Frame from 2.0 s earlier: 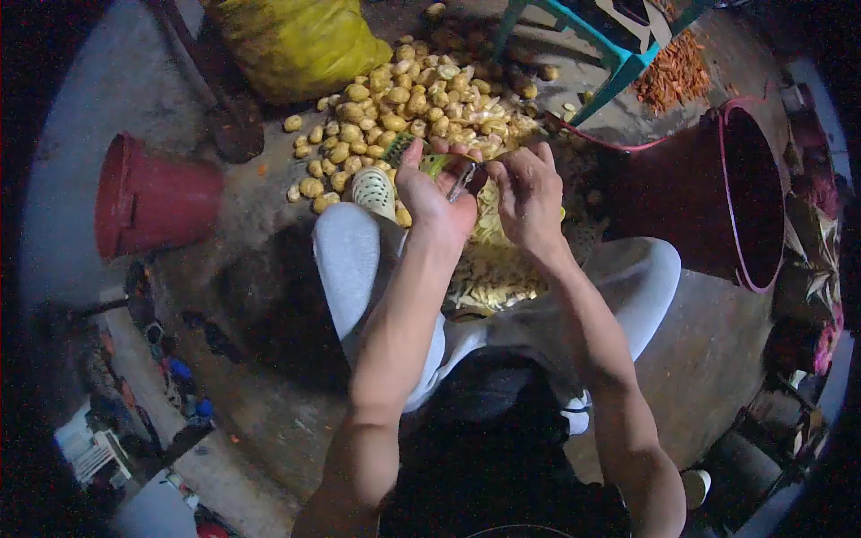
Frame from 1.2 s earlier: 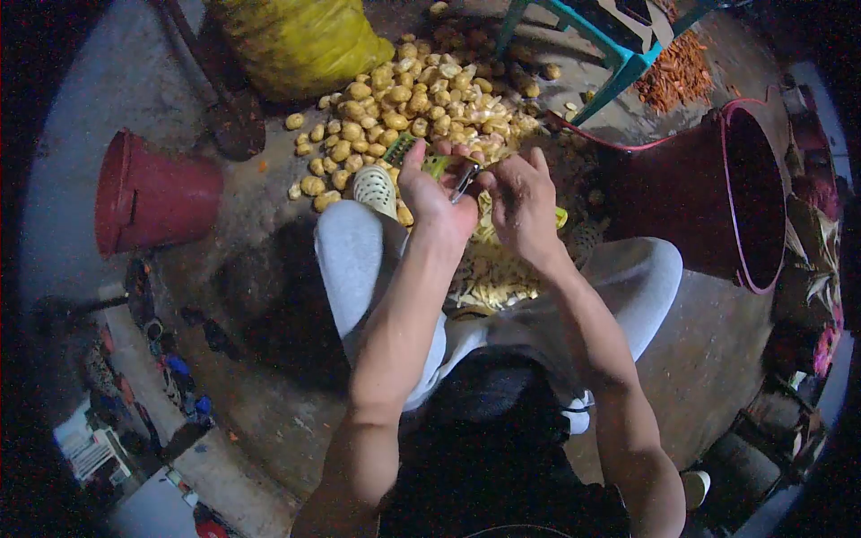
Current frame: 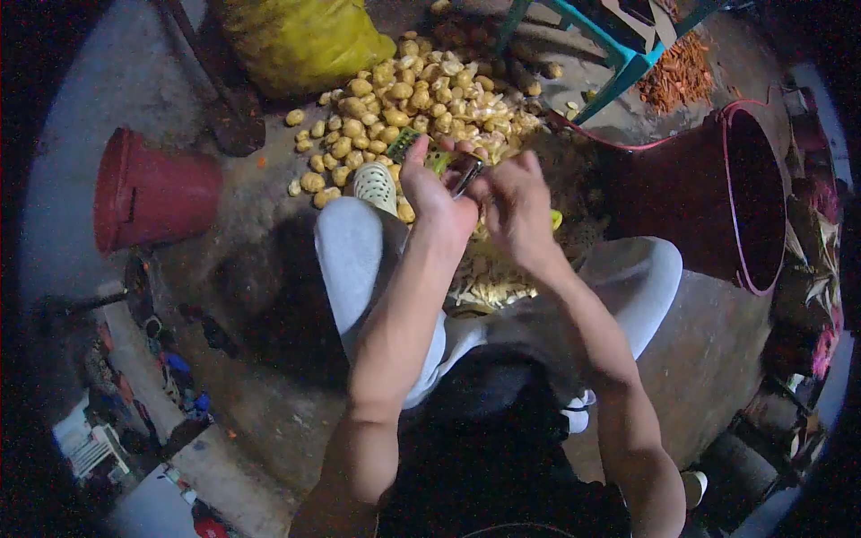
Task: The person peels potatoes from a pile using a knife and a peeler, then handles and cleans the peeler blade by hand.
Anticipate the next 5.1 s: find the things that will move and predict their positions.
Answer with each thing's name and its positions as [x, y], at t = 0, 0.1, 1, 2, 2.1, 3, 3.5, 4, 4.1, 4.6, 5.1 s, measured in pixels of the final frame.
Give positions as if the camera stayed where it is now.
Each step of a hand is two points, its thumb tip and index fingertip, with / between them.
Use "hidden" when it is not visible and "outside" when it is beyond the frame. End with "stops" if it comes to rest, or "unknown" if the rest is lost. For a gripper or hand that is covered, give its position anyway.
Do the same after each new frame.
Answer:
green peeler-grater: [428, 159] [429, 158] [411, 140] [430, 141] [429, 141] [423, 144] stops
small knife with yellow handle: [507, 194] [509, 192] [513, 190] [521, 197] [521, 196] [517, 191] [516, 193] [514, 199] [501, 217] [504, 211] [505, 210]
left hand: [417, 139]/[441, 143] [421, 139]/[444, 144] [411, 137]/[426, 104] [422, 142]/[455, 114] [420, 143]/[451, 114] [417, 146]/[444, 120] [414, 149]/[442, 123] stops
right hand: [479, 188]/[489, 194] [481, 183]/[489, 187] [499, 172]/[498, 188] [503, 174]/[509, 184] [500, 176]/[508, 188] [501, 173]/[506, 180] [493, 182]/[497, 187] [494, 180]/[501, 190] [476, 198]/[486, 204] stops

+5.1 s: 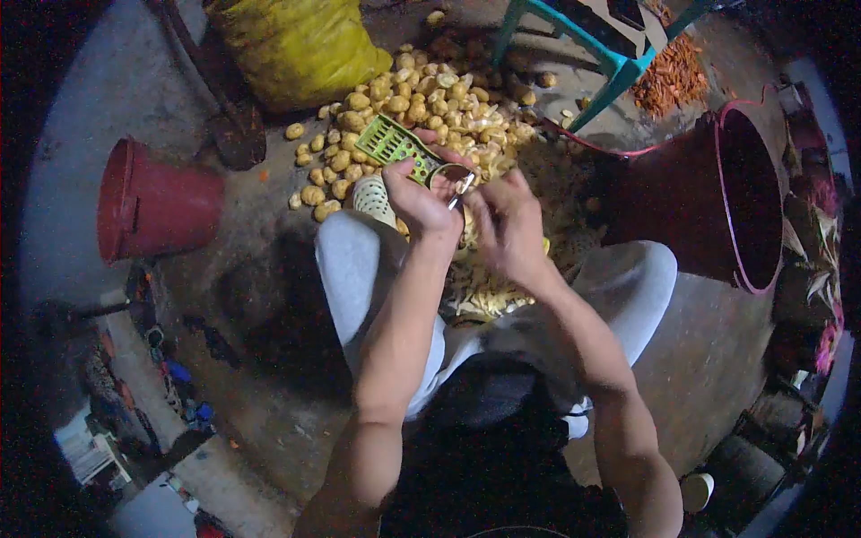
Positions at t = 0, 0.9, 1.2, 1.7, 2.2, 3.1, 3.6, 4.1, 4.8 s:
small knife with yellow handle: [495, 215] [495, 211] [499, 202] [502, 201] [498, 201] [503, 199] [505, 199] [508, 204] [502, 207]
left hand: [406, 157]/[427, 134] [402, 158]/[423, 136] [399, 161]/[422, 138] [402, 160]/[425, 137] [398, 159]/[420, 138] [410, 148]/[412, 132] [407, 150]/[431, 114] [408, 155]/[437, 121] [403, 156]/[429, 126]
right hand: [472, 201]/[479, 206] [470, 192]/[479, 199] [472, 192]/[479, 196] [481, 182]/[486, 190] [477, 188]/[481, 194] [481, 185]/[491, 191] [487, 181]/[496, 195] [490, 181]/[506, 197] [480, 193]/[485, 198]

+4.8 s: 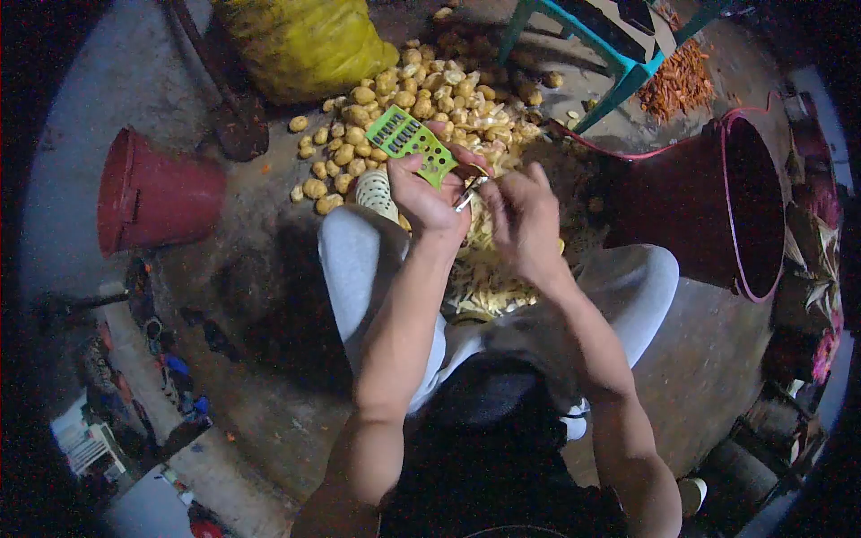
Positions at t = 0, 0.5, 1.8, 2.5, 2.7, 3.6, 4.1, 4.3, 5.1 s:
green peeler-grater: [422, 152] [424, 150] [405, 151] [489, 188] [510, 212] [497, 155] [500, 162] [491, 161] [507, 225]
small knife with yellow handle: [510, 207] [515, 201] [570, 140] [618, 189] [616, 176] [561, 210] [561, 211] [555, 213] [602, 197]
left hand: [412, 153]/[439, 124] [414, 153]/[441, 123] [400, 151]/[418, 120] [506, 201]/[502, 178] [517, 214]/[534, 186] [489, 159]/[513, 121] [492, 170]/[513, 126] [481, 169]/[504, 126] [513, 248]/[515, 231]
right hand: [489, 193]/[494, 198] [498, 181]/[511, 195] [567, 152]/[568, 152] [614, 202]/[619, 186] [611, 186]/[608, 167] [562, 211]/[564, 211] [564, 213]/[567, 219] [558, 217]/[559, 223] [600, 211]/[602, 197]

